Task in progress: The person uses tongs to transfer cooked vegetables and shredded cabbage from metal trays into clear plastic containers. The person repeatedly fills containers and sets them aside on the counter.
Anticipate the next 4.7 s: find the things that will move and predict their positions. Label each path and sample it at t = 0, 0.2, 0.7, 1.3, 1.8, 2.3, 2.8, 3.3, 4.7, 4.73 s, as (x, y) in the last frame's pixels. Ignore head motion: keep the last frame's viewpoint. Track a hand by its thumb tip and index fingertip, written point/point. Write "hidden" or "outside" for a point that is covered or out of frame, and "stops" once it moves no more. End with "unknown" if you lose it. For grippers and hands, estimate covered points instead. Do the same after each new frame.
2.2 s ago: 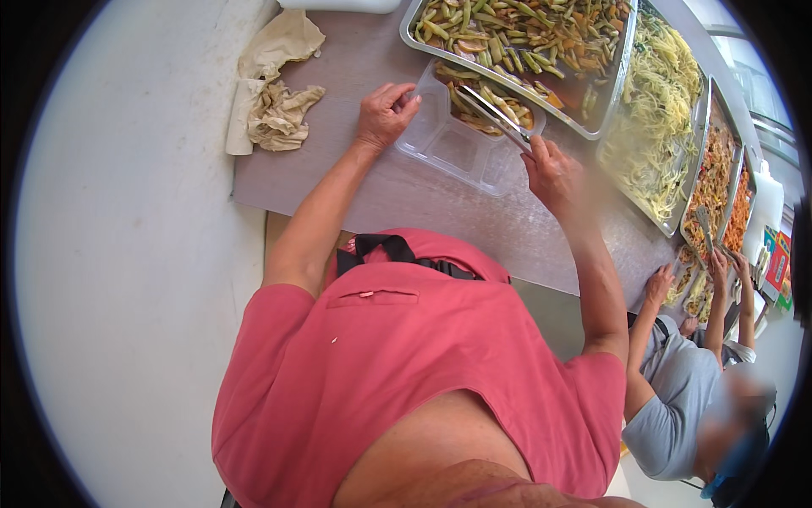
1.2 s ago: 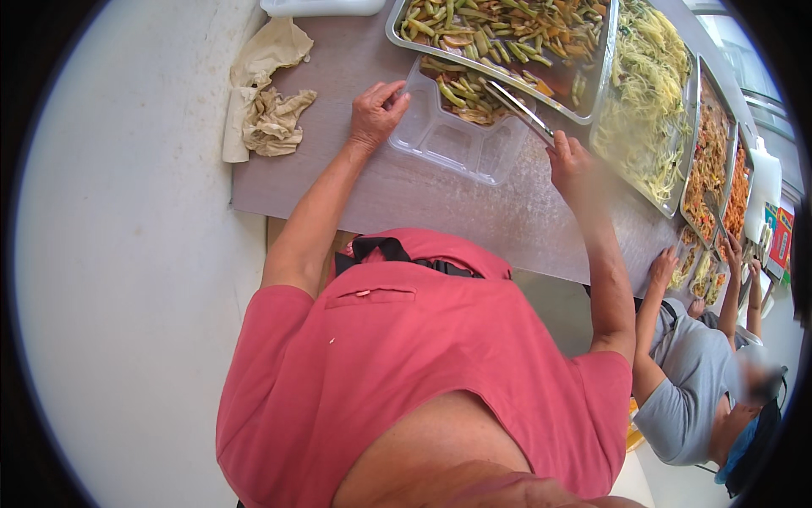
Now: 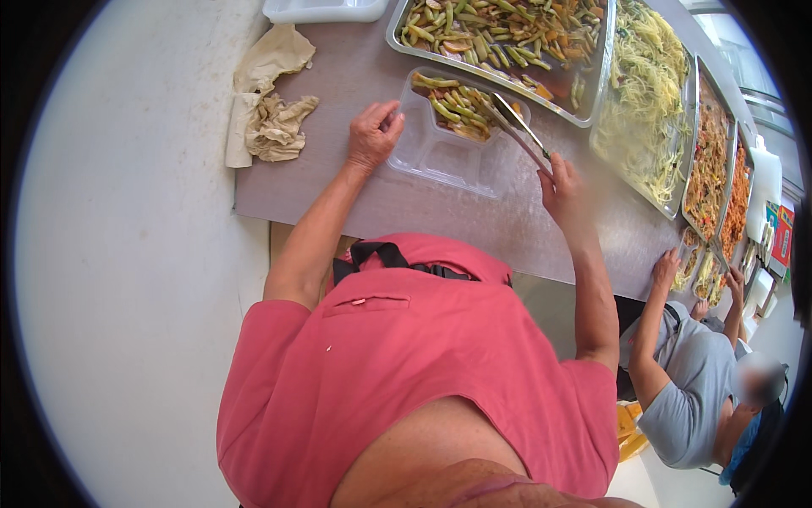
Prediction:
metal serving tongs: (523, 133) (523, 126) (494, 65) (540, 87) (509, 65) (545, 134) (519, 122) (612, 175) (630, 139) (630, 132)
clear plastic compartment container: (458, 132) (459, 130) (459, 132) (460, 130) (460, 130) (459, 131) (454, 126) (474, 139) (481, 154) (483, 155)
orange carrot slice: hidden hidden hidden (460, 41) (460, 41) (502, 105) (529, 126) (553, 147) stops
left hand: (400, 116)/(397, 105) (400, 116)/(397, 105) (402, 117)/(398, 107) (402, 117)/(399, 107) (402, 114)/(399, 104) (403, 114)/(399, 105) (398, 106)/(393, 96) (420, 126)/(415, 111) (431, 146)/(424, 135) (432, 145)/(424, 135)
right hand: (541, 173)/(551, 158) (543, 164)/(554, 150) (526, 92)/(536, 81) (561, 127)/(567, 124) (529, 97)/(536, 91) (560, 176)/(571, 178) (528, 162)/(542, 159) (603, 205)/(610, 207) (630, 167)/(640, 164) (628, 160)/(638, 158)

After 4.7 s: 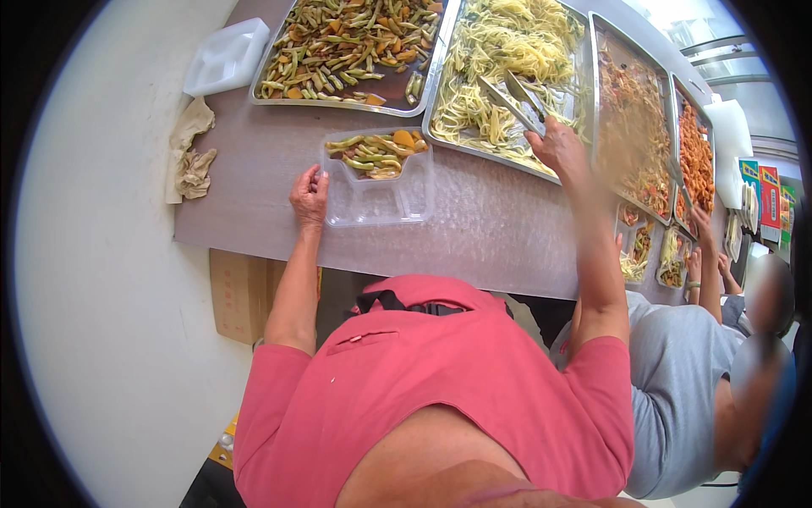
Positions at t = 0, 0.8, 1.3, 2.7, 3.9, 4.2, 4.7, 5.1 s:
metal serving tongs: (520, 107) (522, 125) (504, 115) (475, 193) (484, 201) (473, 204) (526, 212) (527, 214)
clear plastic compartment container: (377, 177) (383, 179) (393, 184) (402, 185) (400, 188) (401, 186) (386, 198) (386, 198)
clump of shredded cabbage: hidden (498, 110) (486, 99) (444, 170) (435, 205) stops
left hand: (324, 174)/(317, 166) (330, 175)/(322, 168) (340, 189)/(334, 183) (357, 182)/(348, 175) (357, 185)/(347, 176) (351, 187)/(342, 175) (430, 181)/(433, 173) (449, 178)/(447, 176)
right hand: (527, 137)/(545, 133) (538, 157)/(554, 147) (526, 141)/(531, 137) (480, 231)/(492, 225) (485, 239)/(495, 238) (475, 247)/(490, 239) (513, 251)/(527, 245) (518, 257)/(535, 245)

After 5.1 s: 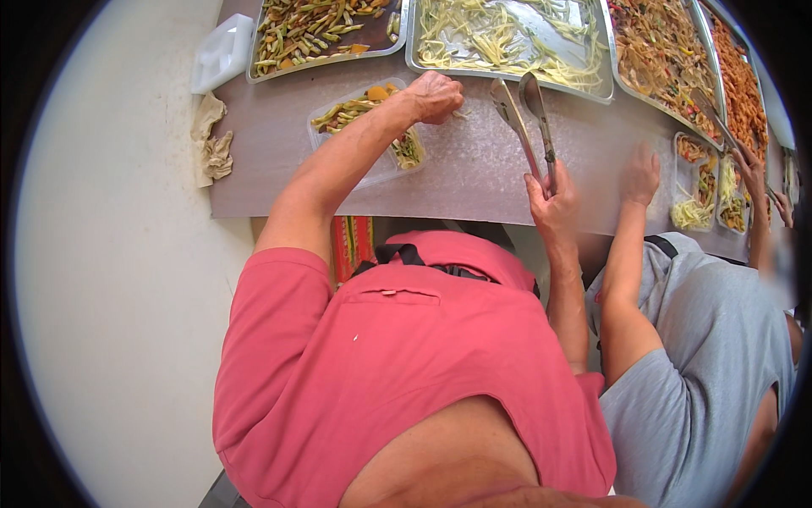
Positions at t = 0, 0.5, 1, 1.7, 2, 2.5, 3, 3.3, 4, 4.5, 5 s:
metal serving tongs: (532, 130) (520, 116) (516, 99) (522, 47) (520, 54) (474, 137) (473, 137) (474, 136) (509, 42) (539, 67) (519, 31)
clear plastic compartment container: (368, 132) (368, 132) (368, 132) (373, 136) (392, 126) (391, 129) (390, 129) (389, 128) (390, 127) (458, 124) (522, 122)
orange carrot slice: (377, 93) (377, 93) (377, 93) (377, 93) (377, 93) (377, 93) (377, 93) (377, 93) (377, 93) (451, 82) hidden
clump of shredded cabbage: (407, 147) (407, 147) (407, 147) (407, 147) (407, 147) (407, 147) (407, 147) (407, 147) (407, 147) (483, 134) (563, 139)
few loose cabbage strands: (458, 114) (413, 83) (401, 126) hidden hidden hidden hidden hidden hidden hidden hidden
left hand: (444, 103)/(443, 102) (407, 97)/(404, 93) (409, 137)/(401, 129) (328, 150)/(324, 145) (344, 138)/(342, 132) (346, 139)/(343, 133) (346, 139)/(342, 133) (344, 138)/(342, 132) (347, 145)/(342, 135) (418, 134)/(417, 120) (289, 77)/(283, 64)
right hand: (527, 179)/(546, 165) (520, 165)/(538, 160) (518, 139)/(535, 131) (535, 82)/(549, 83) (530, 99)/(537, 98) (487, 177)/(495, 170) (492, 176)/(502, 175) (491, 176)/(499, 173) (515, 91)/(525, 99) (535, 102)/(547, 97) (510, 67)/(524, 75)

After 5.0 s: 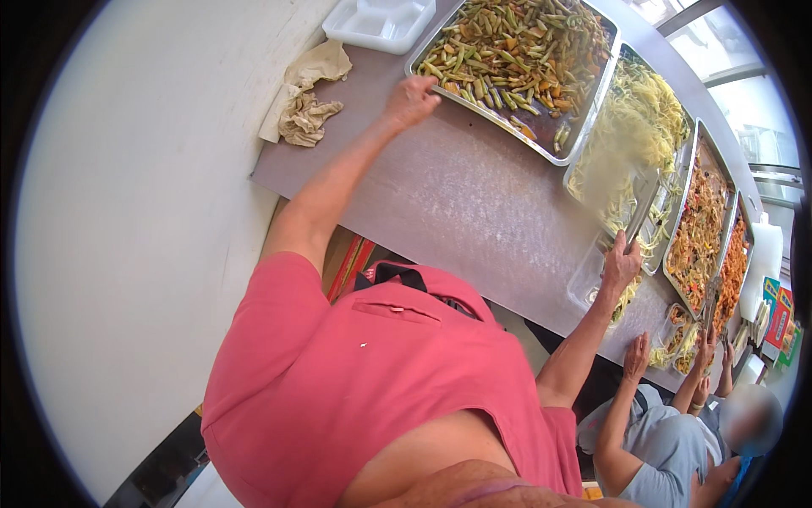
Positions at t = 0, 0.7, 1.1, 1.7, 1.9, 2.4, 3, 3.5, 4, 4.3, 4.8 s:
metal serving tongs: (641, 211) (556, 155) (548, 91) (530, 100) (524, 108) (482, 129) (488, 141) (532, 121) (513, 78) (514, 92) (484, 124)
clear plastic compartment container: hidden (377, 16) (392, 62) (422, 185) (439, 158) (440, 151) stops
portion of cooked green vegetables: hidden hidden hidden hidden (504, 83) (464, 122) (463, 138) stops
portion of cooked green vegetables: hidden hidden hidden hidden hidden hidden hidden hidden hidden (494, 75) (464, 107)
left hand: (439, 101)/(438, 82) (394, 39)/(405, 26) (407, 113)/(432, 102) (385, 161)/(373, 160) (400, 137)/(390, 139) (411, 117)/(406, 106) stops
right hand: (620, 233)/(622, 241) (550, 189)/(547, 202) (543, 107)/(540, 123) (525, 122)/(523, 139) (521, 131)/(520, 149) (514, 152)/(523, 141) (526, 168)/(531, 154) (539, 154)/(555, 152) (512, 98)/(517, 115) (512, 116)/(516, 132) (506, 153)/(519, 148)

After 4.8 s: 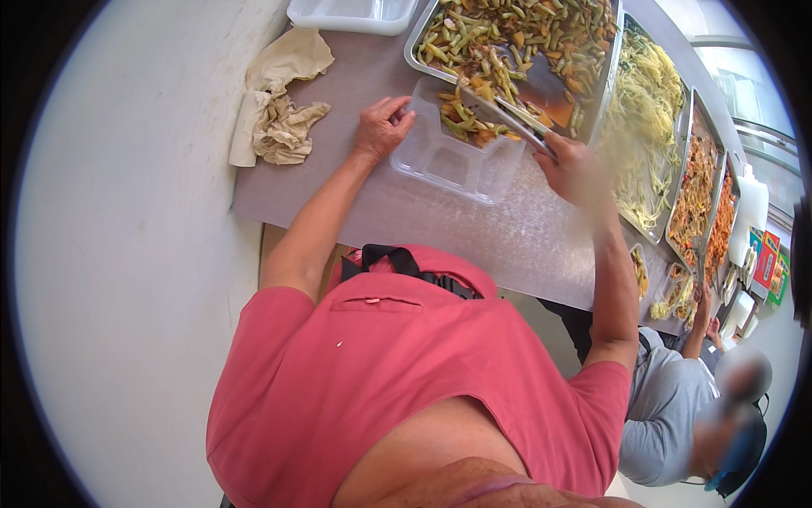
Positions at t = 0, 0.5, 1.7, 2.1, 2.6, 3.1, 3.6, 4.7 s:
metal serving tongs: (510, 119) (478, 112) (535, 90) (543, 129) (526, 135) (516, 143) (491, 167) (563, 172)
clear plastic compartment container: (458, 142) (458, 142) (461, 143) (459, 142) (457, 142) (463, 148) (467, 158) (472, 162)
portion of cooked green vegetables: (482, 97) (456, 104) (456, 113) stops
left hand: (411, 113)/(409, 100) (413, 114)/(411, 101) (411, 114)/(408, 102) (410, 112)/(408, 100) (408, 110)/(407, 97) (411, 123)/(410, 108) (417, 133)/(416, 120) (423, 143)/(422, 128)
right hand: (538, 154)/(551, 148) (524, 149)/(528, 141) (551, 124)/(562, 122) (573, 169)/(578, 155) (551, 172)/(561, 165) (541, 183)/(551, 176) (512, 207)/(522, 199) (562, 209)/(569, 209)

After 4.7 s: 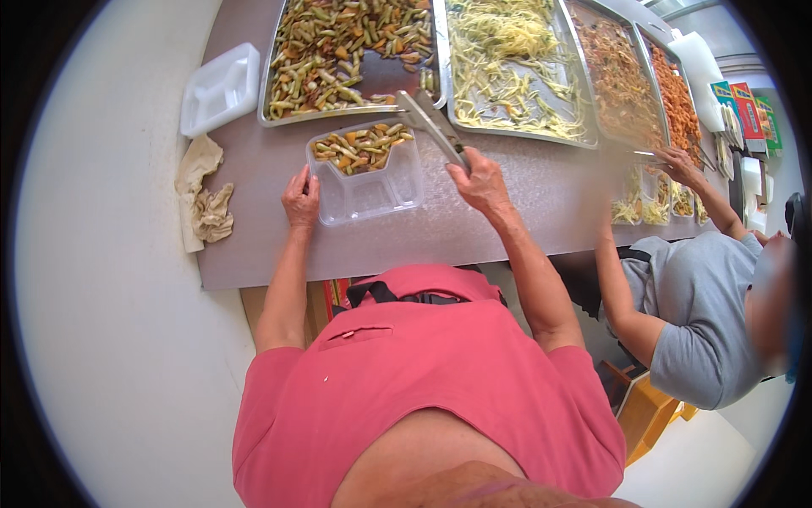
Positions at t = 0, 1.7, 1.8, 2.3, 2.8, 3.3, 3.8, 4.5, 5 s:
metal serving tongs: (435, 131) (508, 85) (500, 83) (505, 89) (508, 103) (477, 173) (472, 179) (490, 134) (497, 92)
clear plastic compartment container: (365, 170) (404, 165) stops
clump of shredded cabbage: hidden (478, 70) (470, 65) (470, 76) (473, 83) (447, 151) (448, 157) stops
left hand: (316, 175)/(309, 164) (352, 174)/(343, 168) (352, 174)/(343, 168) (358, 175)/(349, 171) stops
right hand: (453, 164)/(464, 161) (528, 112)/(538, 102) (521, 105)/(530, 99) (521, 120)/(528, 119) (525, 139)/(530, 134) (494, 207)/(503, 202) (492, 215)/(502, 207) (501, 169)/(514, 163) (509, 123)/(518, 124)

